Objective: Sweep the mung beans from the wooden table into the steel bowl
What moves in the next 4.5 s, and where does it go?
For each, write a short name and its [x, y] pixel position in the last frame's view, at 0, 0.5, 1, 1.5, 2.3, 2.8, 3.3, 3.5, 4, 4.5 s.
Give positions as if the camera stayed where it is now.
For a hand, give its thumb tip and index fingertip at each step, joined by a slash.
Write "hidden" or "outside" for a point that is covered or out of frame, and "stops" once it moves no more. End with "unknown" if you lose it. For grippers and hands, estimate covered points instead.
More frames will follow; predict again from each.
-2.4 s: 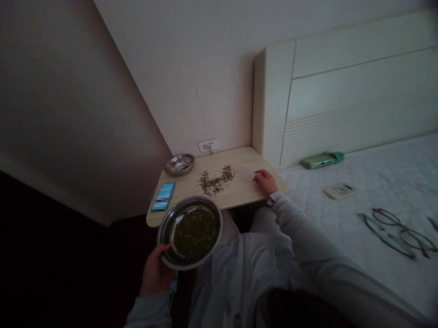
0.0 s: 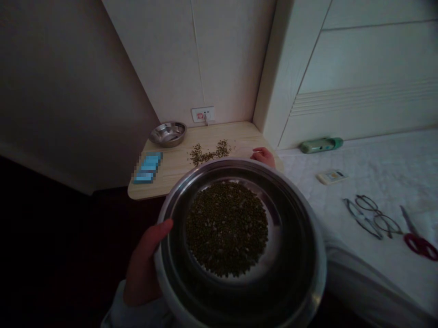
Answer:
steel bowl containing mung beans: [240, 246] [225, 231] [215, 216] [215, 209] [214, 207] stops
clear plastic protractor: [245, 151] [244, 153] [245, 153] [245, 154] [219, 157] [216, 162] [212, 164] [212, 166] [211, 166] [210, 172]
left hand: [161, 229]/[157, 223] [194, 222]/[197, 226] [199, 224]/[204, 213] [203, 222]/[200, 202] [202, 215]/[200, 201] [202, 215]/[199, 202] [202, 214]/[198, 202] [202, 214]/[198, 202] [202, 213]/[200, 204] [202, 212]/[201, 207]
right hand: [256, 155]/[254, 152] [255, 155]/[253, 152] [255, 155]/[252, 151] [255, 155]/[253, 151] [226, 157]/[223, 153] [225, 159]/[220, 157] [223, 162]/[219, 160] [223, 163]/[219, 162] [221, 165]/[217, 162] [221, 167]/[216, 166]

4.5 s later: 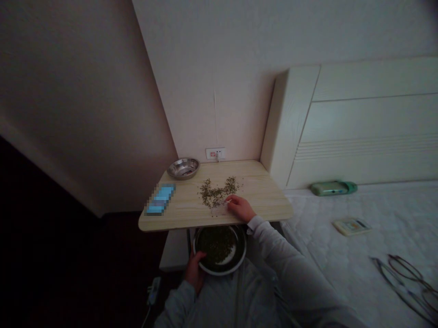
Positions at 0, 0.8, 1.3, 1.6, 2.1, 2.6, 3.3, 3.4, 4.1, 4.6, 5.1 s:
steel bowl containing mung beans: [219, 248] [222, 251] [224, 252] [225, 251] [225, 255] [223, 245] stops
clear plastic protractor: [219, 209] [220, 216] [237, 195] [235, 197] [236, 197] [234, 197] [221, 201] [221, 201] [220, 204] [218, 202] [217, 200]
left hand: [207, 254]/[206, 247] [208, 251]/[207, 249] [208, 248]/[206, 242] [208, 245]/[205, 240] [207, 250]/[204, 245] [209, 238]/[207, 235] [209, 238]/[207, 236] [209, 237]/[207, 234] [209, 241]/[207, 238] stops
right hand: [230, 205]/[225, 203] [228, 213]/[223, 211] [246, 195]/[246, 192] [245, 196]/[244, 193] [245, 195]/[244, 193] [244, 197]/[242, 193] [232, 201]/[228, 198] [231, 201]/[228, 198] [230, 203]/[227, 200] [228, 201]/[224, 198] [228, 201]/[224, 198]

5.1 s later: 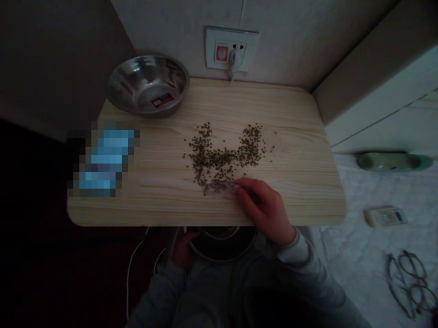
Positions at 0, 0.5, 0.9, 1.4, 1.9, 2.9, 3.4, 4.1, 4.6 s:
clear plastic protractor: [220, 188] [214, 198] [215, 201] [214, 209] [220, 211] [221, 184] [216, 191] [212, 205] [209, 210]
left hand: [199, 231]/[198, 225] [198, 232]/[195, 228] [198, 231]/[198, 226] [198, 234]/[196, 228] [197, 231]/[197, 225] [196, 230]/[196, 222] [196, 230]/[196, 225] [200, 241]/[196, 234] [199, 234]/[197, 229]
right hand: [244, 196]/[236, 183] [238, 204]/[227, 191] [238, 208]/[227, 193] [237, 214]/[227, 202] [245, 217]/[236, 204] [242, 195]/[237, 180] [238, 199]/[231, 186] [233, 222]/[230, 205] [226, 227]/[224, 213]

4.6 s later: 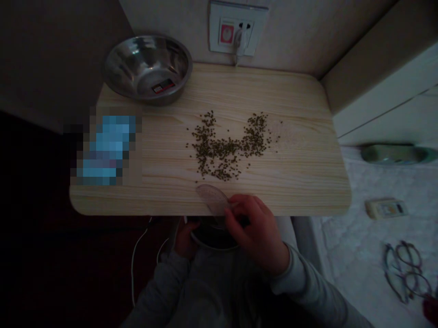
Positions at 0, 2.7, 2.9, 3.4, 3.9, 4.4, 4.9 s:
clear plastic protractor: [214, 200] [258, 186] [259, 184] [255, 183] [249, 181] [242, 190] [242, 189]
right hand: [230, 216]/[228, 203] [277, 198]/[274, 187] [278, 195]/[275, 184] [273, 193]/[271, 182] [268, 194]/[265, 183] [262, 201]/[257, 190] [261, 199]/[256, 189]

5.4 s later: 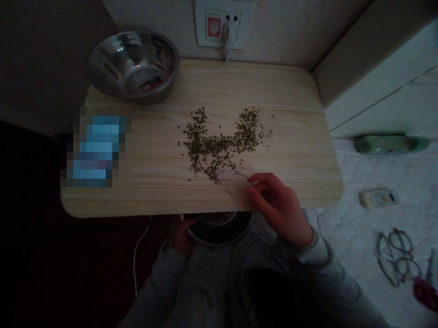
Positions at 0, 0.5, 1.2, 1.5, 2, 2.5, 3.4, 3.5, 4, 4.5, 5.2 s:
steel bowl containing mung beans: [218, 225] [218, 225] [219, 225] [219, 227] [219, 225] [218, 225] [218, 225] [218, 225] [218, 225] [207, 227] [200, 228]
clear plastic protractor: [235, 183] [237, 180] [260, 194] [241, 208] [256, 173] [254, 175] [253, 178] [250, 182] [236, 200] [212, 173] [206, 175]
left hand: [200, 231]/[198, 221] [199, 225]/[197, 222] [201, 231]/[199, 223] [200, 227]/[199, 222] [201, 226]/[198, 222] [202, 230]/[198, 223] [201, 231]/[199, 223] [201, 230]/[199, 223] [200, 228]/[198, 222] [193, 233]/[189, 229] [187, 236]/[183, 231]
right hand: [253, 193]/[249, 182] [255, 191]/[252, 180] [281, 203]/[278, 192] [265, 218]/[259, 207] [278, 182]/[276, 171] [275, 183]/[272, 174] [275, 184]/[271, 175] [271, 186]/[267, 178] [258, 203]/[251, 195] [234, 178]/[227, 167] [227, 182]/[221, 170]

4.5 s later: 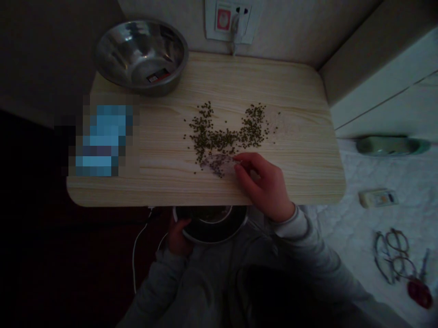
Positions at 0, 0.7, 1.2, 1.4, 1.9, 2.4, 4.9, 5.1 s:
clear plastic protractor: [219, 165] [213, 167] [206, 158] [208, 158] [206, 159] [204, 163] [222, 182] [226, 179]
left hand: [195, 226]/[192, 222] [190, 229]/[186, 224] [185, 224]/[185, 220] [184, 221]/[185, 214] [184, 221]/[184, 214] [185, 224]/[184, 220] [186, 218]/[185, 211] [187, 219]/[185, 209]
right hand: [241, 171]/[235, 160] [234, 174]/[228, 163] [228, 163]/[223, 153] [230, 164]/[223, 152] [228, 165]/[221, 153] [226, 169]/[219, 158] [245, 188]/[239, 177] [250, 187]/[244, 174]

